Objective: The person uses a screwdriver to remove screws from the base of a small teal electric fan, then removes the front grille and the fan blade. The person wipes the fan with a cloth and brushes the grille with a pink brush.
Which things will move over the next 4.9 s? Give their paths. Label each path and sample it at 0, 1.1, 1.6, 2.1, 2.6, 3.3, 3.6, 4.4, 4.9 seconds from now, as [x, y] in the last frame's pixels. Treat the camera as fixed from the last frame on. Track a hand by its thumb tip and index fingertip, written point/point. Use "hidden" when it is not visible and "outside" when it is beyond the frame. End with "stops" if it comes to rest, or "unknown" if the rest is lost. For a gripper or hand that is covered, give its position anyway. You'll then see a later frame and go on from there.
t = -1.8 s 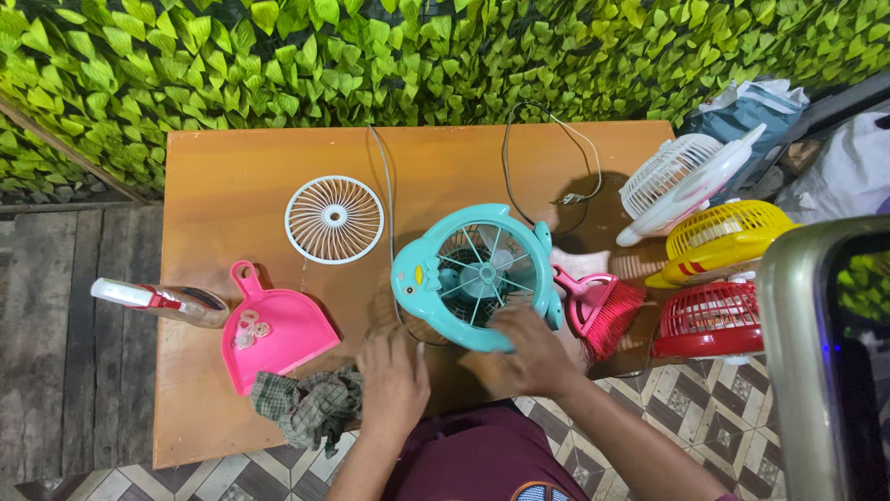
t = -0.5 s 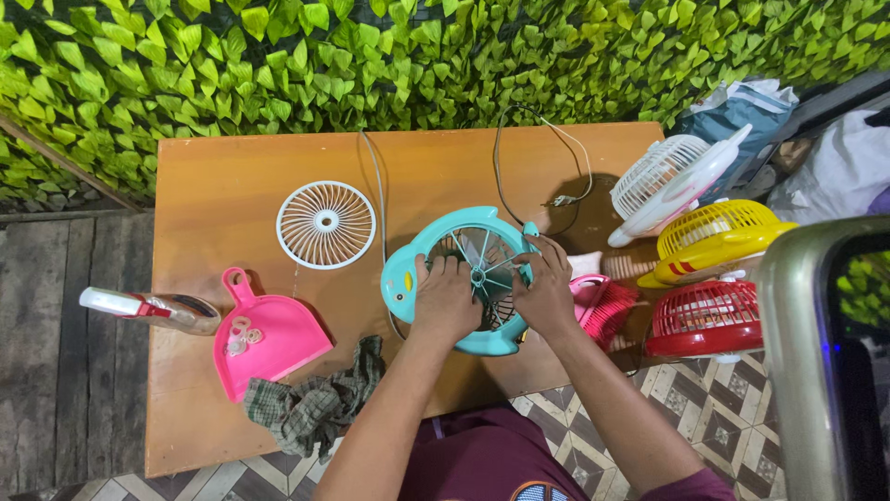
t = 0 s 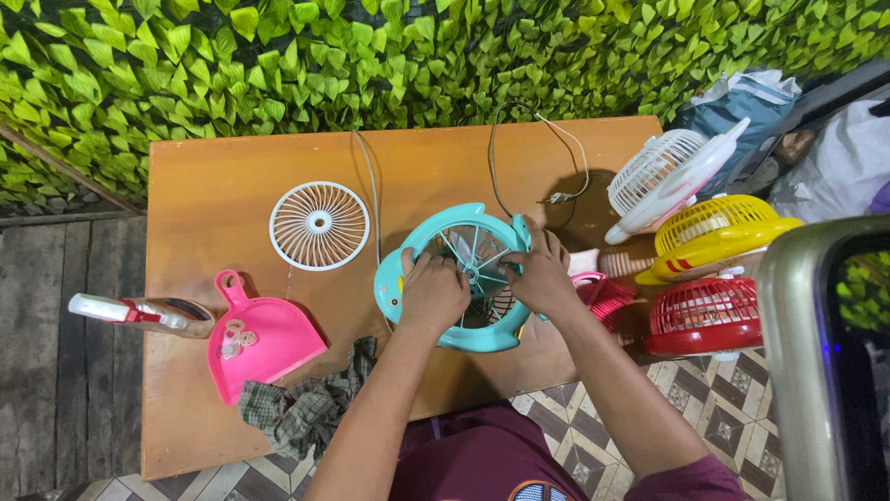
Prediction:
left hand: [462, 273]/[453, 277] [473, 259]/[452, 274] [470, 265]/[457, 275] [462, 286]/[452, 286] [444, 290]/[445, 289] [442, 285]/[446, 275] [446, 282]/[446, 281] [456, 273]/[451, 275] [463, 269]/[450, 279]
right hand: [501, 275]/[502, 264] [506, 272]/[498, 265] [496, 272]/[500, 259] [492, 303]/[486, 258] [487, 294]/[473, 264] [479, 281]/[474, 257] [483, 280]/[476, 253] [478, 277]/[471, 257] [482, 282]/[468, 262]

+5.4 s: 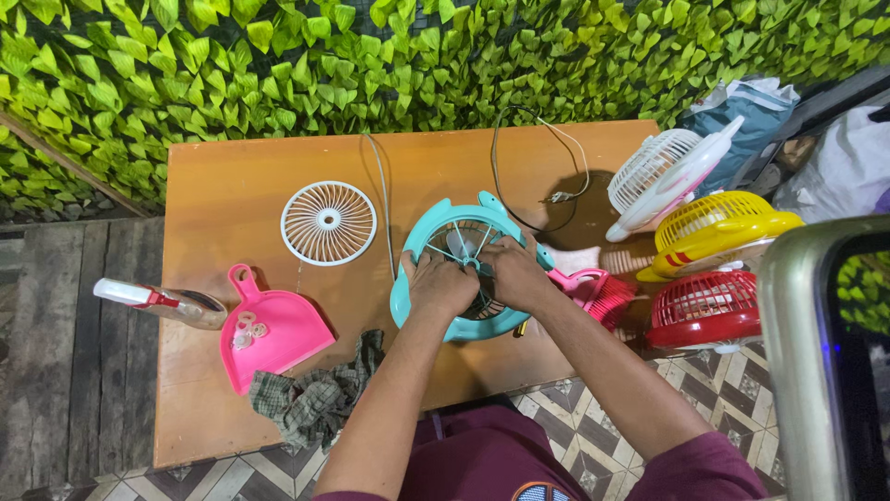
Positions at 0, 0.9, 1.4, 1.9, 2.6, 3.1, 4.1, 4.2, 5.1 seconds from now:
round white fan grille: [328, 223] [328, 223] [328, 227] [334, 259] [355, 270] [367, 268] stops
small white plastic cap: hidden hidden hidden hidden hidden hidden [256, 334] [254, 336] [496, 249]
left hand: [467, 268]/[451, 278] [343, 280]/[318, 261] [352, 271]/[324, 234] [360, 303]/[335, 271] [378, 302]/[362, 268] [256, 332]/[241, 323] [266, 386]/[248, 366] [269, 386]/[251, 367] [451, 290]/[443, 266]
right hand: [485, 284]/[476, 265] [572, 329]/[575, 323] [558, 334]/[564, 326] [577, 321]/[580, 315] [554, 291]/[555, 283] [393, 315]/[392, 303] [260, 340]/[250, 327] [258, 341]/[249, 330] [500, 253]/[493, 239]

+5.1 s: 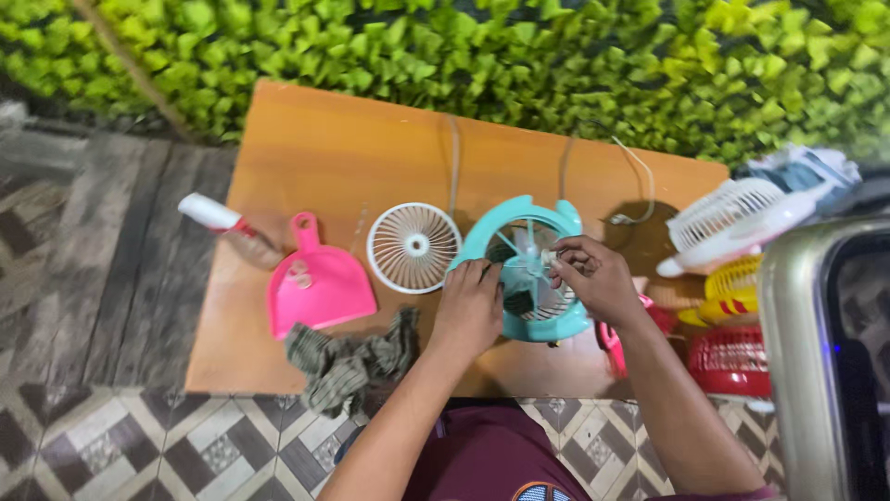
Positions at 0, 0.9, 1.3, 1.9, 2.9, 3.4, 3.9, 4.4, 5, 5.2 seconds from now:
small white plastic cap: [551, 260] [529, 272] [529, 276] [530, 271] [536, 265] stops
left hand: [498, 291]/[495, 266] [504, 302]/[511, 277] [506, 301]/[511, 277] [405, 270]/[401, 260] [282, 306]/[278, 298] [287, 323]/[276, 317] [302, 332]/[304, 328] [307, 333]/[312, 328] [308, 325]/[311, 320] [373, 291]/[374, 283]
right hand: [555, 266]/[550, 249] [533, 285]/[530, 270] [533, 284]/[530, 271] [532, 281]/[532, 264] [342, 328]/[337, 310] [312, 304]/[306, 290] [298, 296]/[291, 288] [294, 300]/[291, 291] [313, 294]/[317, 285] [461, 277]/[464, 264]

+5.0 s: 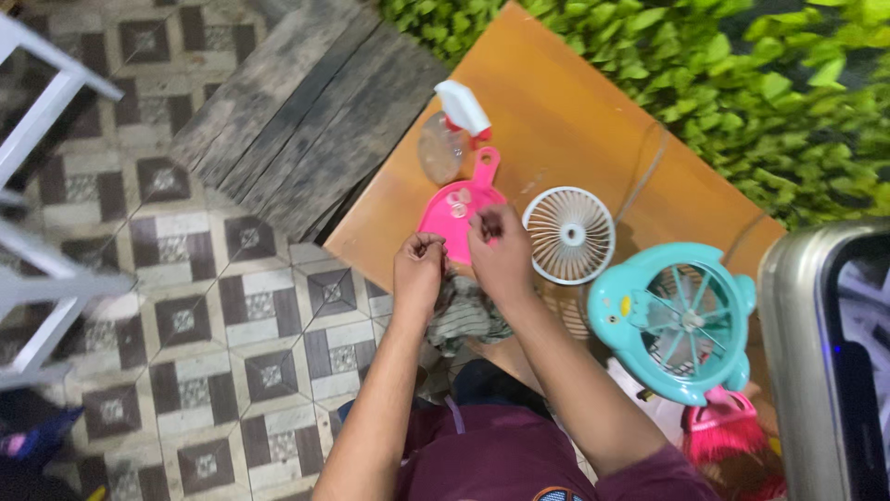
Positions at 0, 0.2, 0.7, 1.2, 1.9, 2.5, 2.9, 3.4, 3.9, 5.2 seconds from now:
left hand: [440, 243]/[444, 241] [529, 254]/[532, 247] [655, 351]/[651, 341] [645, 362]/[661, 341] [641, 363]/[666, 335] [639, 359]/[658, 336] [633, 361]/[640, 349] [637, 360]/[659, 337] stops
right hand: [472, 221]/[480, 216] [626, 296]/[638, 286] [682, 358]/[685, 351] [678, 346]/[680, 344] [676, 347]/[678, 344] [675, 340]/[681, 344] [682, 348]/[686, 342] [678, 351]/[682, 344] [720, 441]/[723, 440] [747, 364]/[748, 358]

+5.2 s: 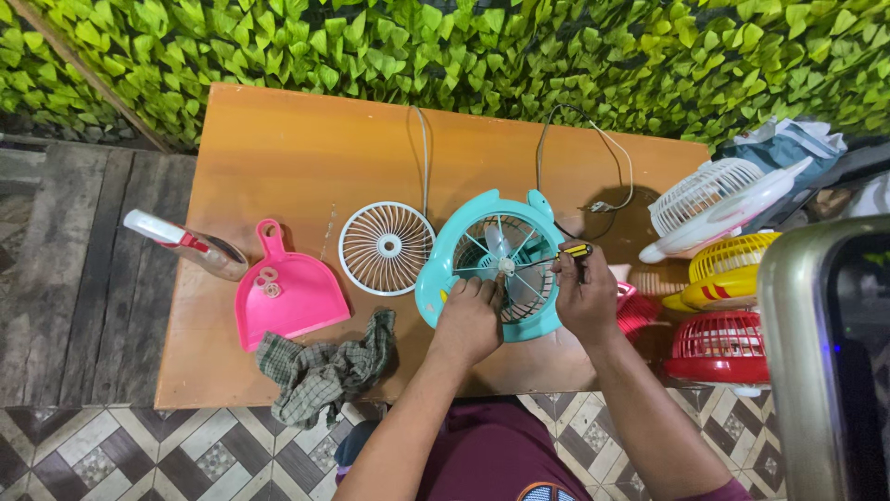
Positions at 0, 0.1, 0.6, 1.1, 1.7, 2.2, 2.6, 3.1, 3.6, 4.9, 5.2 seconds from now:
yellow and black screwdriver: [566, 253] [564, 252] [559, 253] [551, 250] hidden hidden hidden hidden [535, 256] [565, 247] [519, 261]
left hand: [493, 312]/[500, 276] [493, 313]/[500, 277] [494, 311]/[499, 276] [493, 310]/[499, 276] [494, 311]/[499, 274] [492, 312]/[498, 275] [487, 311]/[494, 272] [490, 309]/[496, 273] [488, 313]/[494, 273] [480, 298]/[485, 267] [490, 262]/[487, 242]
right hand: [563, 256]/[564, 249] [561, 254]/[562, 248] [554, 258]/[556, 251] [535, 249]/[557, 248] [525, 260]/[552, 255] [526, 256]/[551, 260] [526, 259]/[552, 263] [513, 264]/[539, 256] [509, 252]/[549, 254] [551, 240]/[551, 239] [505, 273]/[501, 256]

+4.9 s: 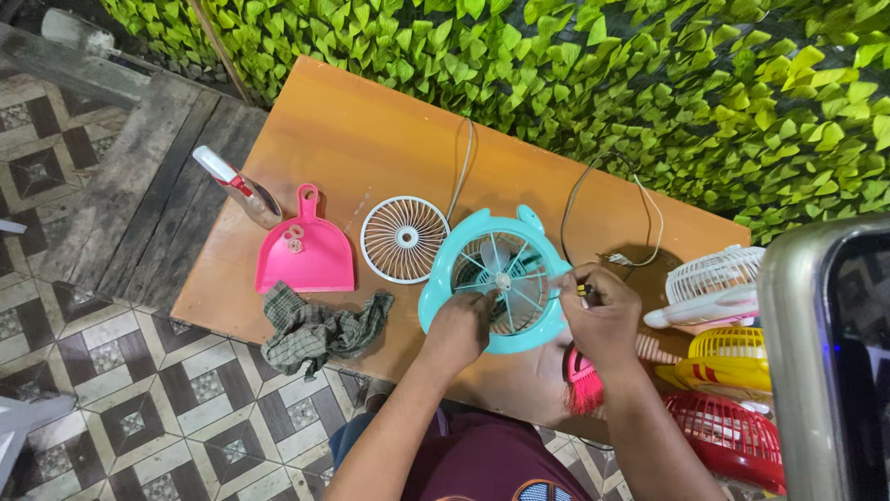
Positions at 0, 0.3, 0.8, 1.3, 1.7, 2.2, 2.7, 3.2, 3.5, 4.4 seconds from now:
yellow and black screwdriver: [578, 289] [531, 291] [532, 281] [523, 256] [516, 257] [511, 258] [511, 256] [518, 259] stops
left hand: [483, 316]/[496, 288] [502, 283]/[505, 264] [506, 268]/[500, 247] [496, 298]/[494, 282] [494, 294]/[495, 287] [486, 300]/[495, 283] [486, 297]/[494, 285] stops
right hand: [566, 278]/[567, 277] [513, 299]/[514, 281] [515, 283]/[517, 273] [513, 273]/[515, 270] [508, 279]/[510, 274] [509, 280]/[512, 274] [508, 282]/[508, 279] stops

